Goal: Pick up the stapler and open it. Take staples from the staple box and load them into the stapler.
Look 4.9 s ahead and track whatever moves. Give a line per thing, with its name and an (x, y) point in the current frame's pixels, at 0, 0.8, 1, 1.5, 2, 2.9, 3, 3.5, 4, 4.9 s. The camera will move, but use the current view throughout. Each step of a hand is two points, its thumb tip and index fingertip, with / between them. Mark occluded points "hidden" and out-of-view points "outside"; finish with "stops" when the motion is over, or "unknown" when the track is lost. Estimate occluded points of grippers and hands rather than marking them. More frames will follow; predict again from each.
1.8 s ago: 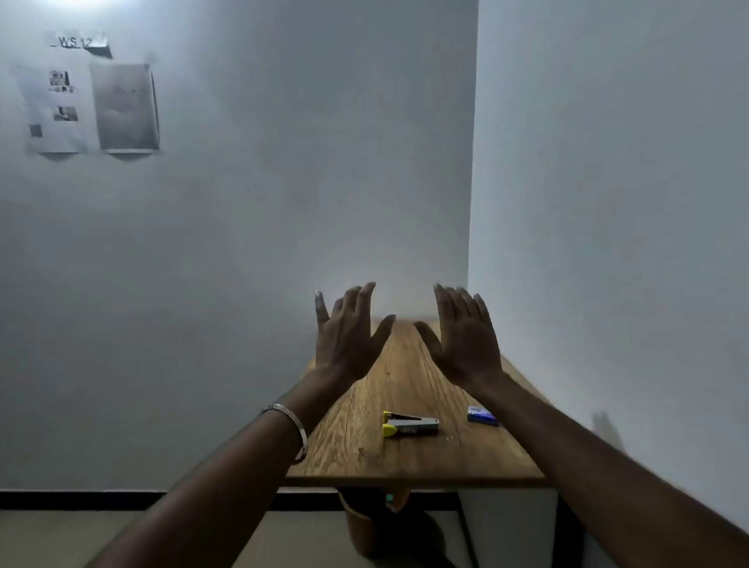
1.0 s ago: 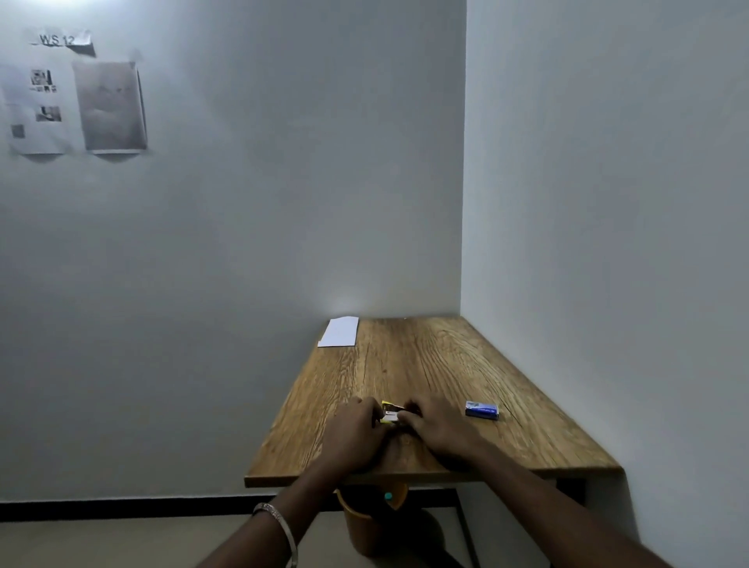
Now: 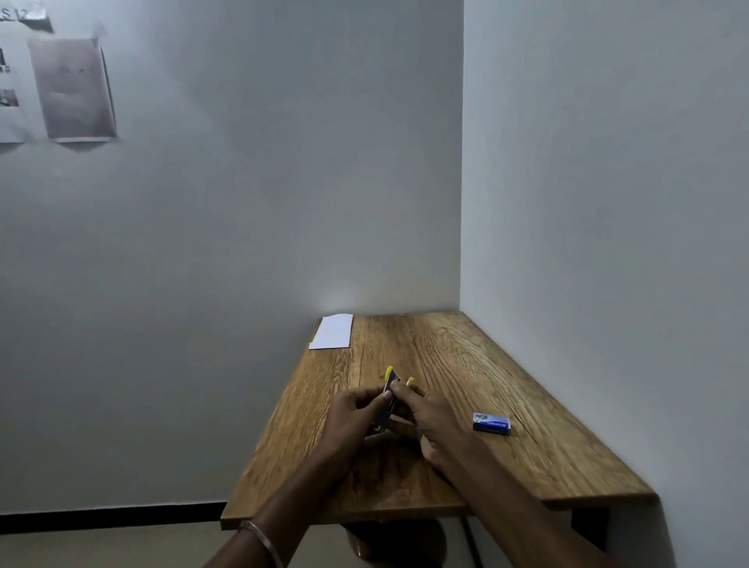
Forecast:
yellow and silver stapler: (391, 402) (381, 409) (377, 414) (373, 416) (374, 424) (399, 417) (400, 417) (389, 419) (385, 417) (379, 416)
left hand: (386, 393)/(397, 391) (365, 389)/(366, 382) (358, 397)/(351, 376) (350, 413)/(345, 400) (355, 430)/(354, 419) (389, 415)/(399, 411) (388, 413)/(395, 410) (380, 410)/(388, 405) (368, 419)/(365, 399) (368, 422)/(372, 403)
right hand: (390, 385)/(384, 392) (396, 388)/(400, 384) (398, 396)/(404, 385) (405, 412)/(411, 403) (407, 421)/(410, 412) (406, 415)/(404, 411) (408, 415)/(405, 410) (408, 418)/(407, 409) (410, 414)/(408, 399) (398, 416)/(388, 410)

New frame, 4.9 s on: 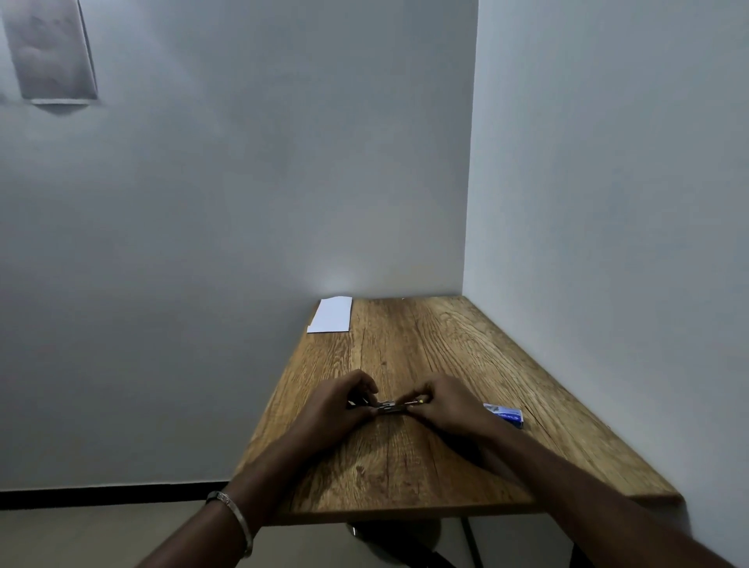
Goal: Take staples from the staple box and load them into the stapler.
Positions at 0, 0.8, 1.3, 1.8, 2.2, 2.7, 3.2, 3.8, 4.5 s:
yellow and silver stapler: (384, 406) (380, 383) (403, 385) (405, 385) (408, 389) (402, 381) (384, 392) (383, 405) (367, 411)
blue staple box: (504, 415) (504, 415) (504, 415) (504, 415) (504, 415) (504, 415) (504, 415) (504, 415) (479, 424)
left hand: (372, 412)/(376, 393) (374, 391)/(375, 379) (388, 394)/(395, 390) (392, 396)/(397, 387) (393, 394)/(400, 392) (386, 393)/(393, 385) (381, 400)/(380, 390) (379, 411)/(382, 398) (367, 372)/(360, 372)
right hand: (404, 406)/(393, 400) (418, 391)/(407, 396) (417, 384)/(394, 383) (434, 370)/(402, 379) (432, 376)/(405, 385) (420, 376)/(406, 381) (468, 377)/(460, 376) (481, 394)/(479, 386) (476, 426)/(468, 405)

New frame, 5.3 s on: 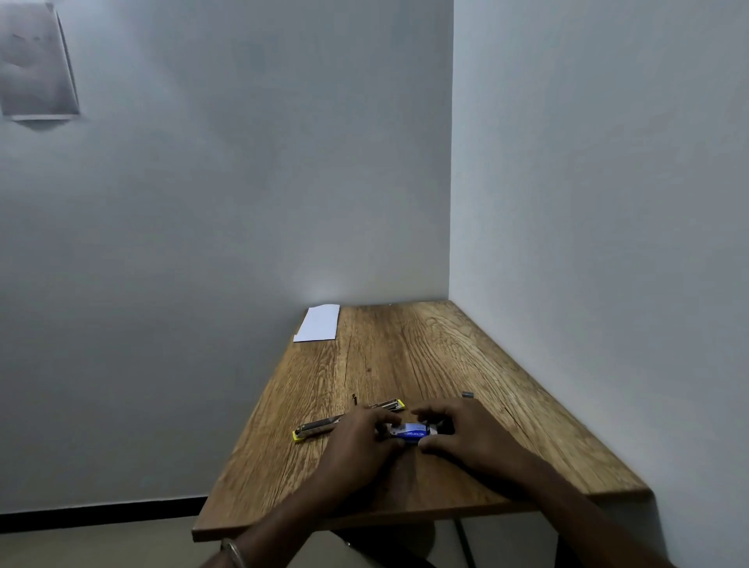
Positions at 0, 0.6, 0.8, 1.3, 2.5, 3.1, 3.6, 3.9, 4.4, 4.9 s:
right hand: (419, 443)/(408, 408) (444, 434)/(435, 412) (440, 423)/(433, 415) (432, 427)/(430, 421) (436, 431)/(427, 423) (433, 424)/(427, 422) (432, 418)/(429, 419) (435, 417)/(422, 420) (427, 421)/(422, 418) (431, 410)/(426, 406)

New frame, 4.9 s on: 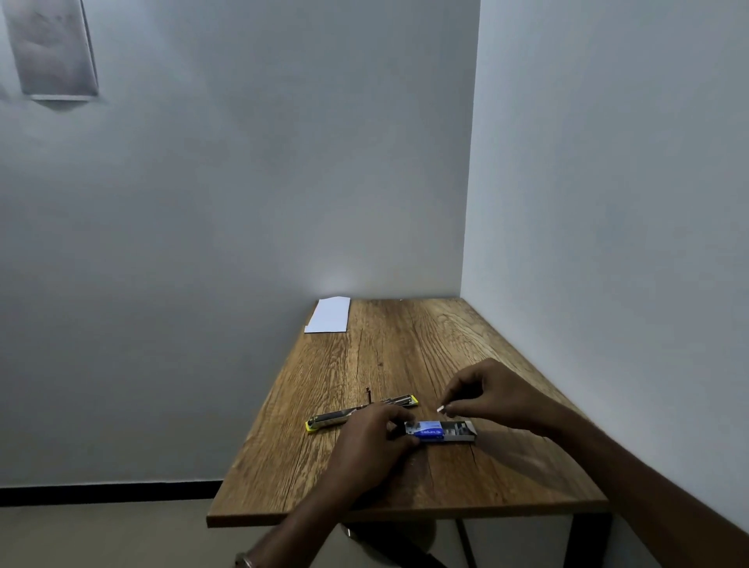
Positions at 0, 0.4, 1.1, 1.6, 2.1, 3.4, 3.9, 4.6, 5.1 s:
yellow and silver stapler: (360, 410) (360, 410) (357, 411) (357, 412) (357, 412) (359, 411) (360, 411) (365, 412) (374, 402)
shiny strip of staples: (441, 409) (426, 391) (383, 400) (383, 404) hidden hidden hidden hidden hidden
left hand: (418, 434)/(416, 408) (371, 383)/(373, 383) (363, 408)/(356, 401) (361, 407)/(356, 401) (362, 407)/(357, 401) (362, 407)/(356, 402) (362, 407)/(355, 405) (360, 415)/(352, 402) (366, 389)/(362, 355)
right hand: (447, 407)/(442, 403) (431, 391)/(427, 385) (388, 399)/(379, 381) (387, 403)/(378, 389) (392, 406)/(379, 401) (379, 392)/(370, 385) (394, 400)/(388, 397) (411, 406)/(403, 393) (408, 404)/(401, 395)

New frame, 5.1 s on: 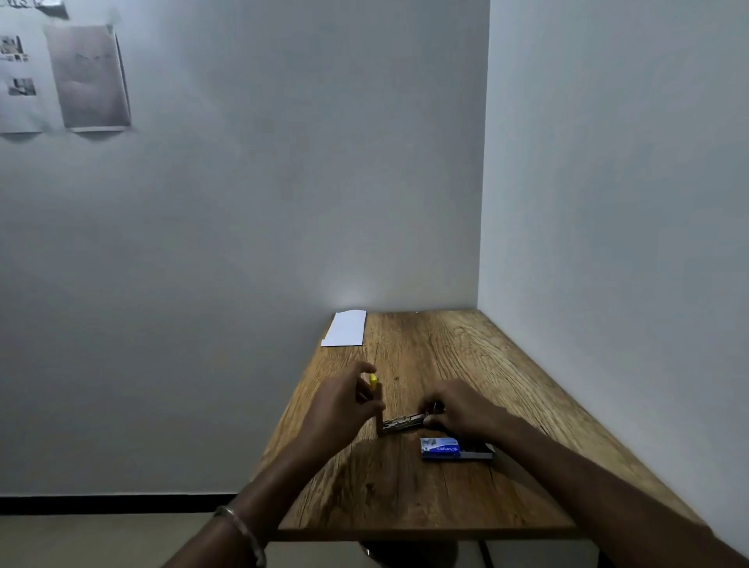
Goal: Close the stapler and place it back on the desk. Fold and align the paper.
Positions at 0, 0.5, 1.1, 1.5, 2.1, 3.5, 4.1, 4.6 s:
yellow and silver stapler: (389, 418) (414, 407) (403, 389) (422, 380) (446, 377) (454, 408) (450, 413) (467, 412)
left hand: (381, 404)/(377, 370) (407, 412)/(414, 398) (408, 398)/(413, 400) (428, 393)/(437, 388) (395, 388)/(401, 394) (403, 387)/(407, 396) (397, 368)/(399, 376) (369, 352)/(359, 345)
right hand: (424, 420)/(417, 411) (433, 410)/(417, 394) (433, 376)/(424, 380) (437, 346)/(404, 379) (448, 335)/(422, 362) (445, 425)/(439, 396) (435, 409)/(432, 380) (384, 368)/(381, 342)

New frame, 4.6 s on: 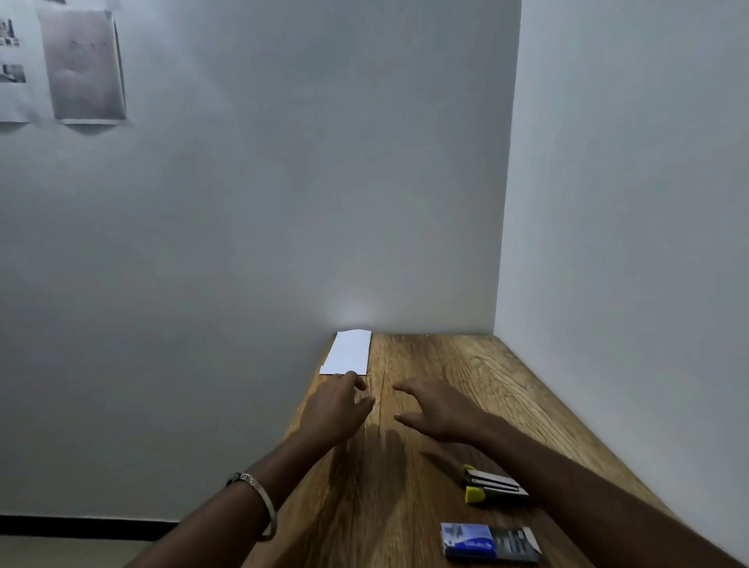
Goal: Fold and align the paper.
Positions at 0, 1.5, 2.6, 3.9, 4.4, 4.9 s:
white paper envelope: (348, 353) (349, 375) (354, 445) (351, 436) stops
left hand: (376, 392)/(365, 381) (350, 420)/(344, 414) (340, 489)/(345, 473) (333, 481)/(337, 471) (324, 462)/(328, 462) (327, 462)/(327, 455)
right hand: (393, 413)/(390, 379) (368, 411)/(370, 408) (392, 488)/(388, 468) (394, 473)/(392, 470) (387, 459)/(399, 467) (389, 460)/(402, 470)

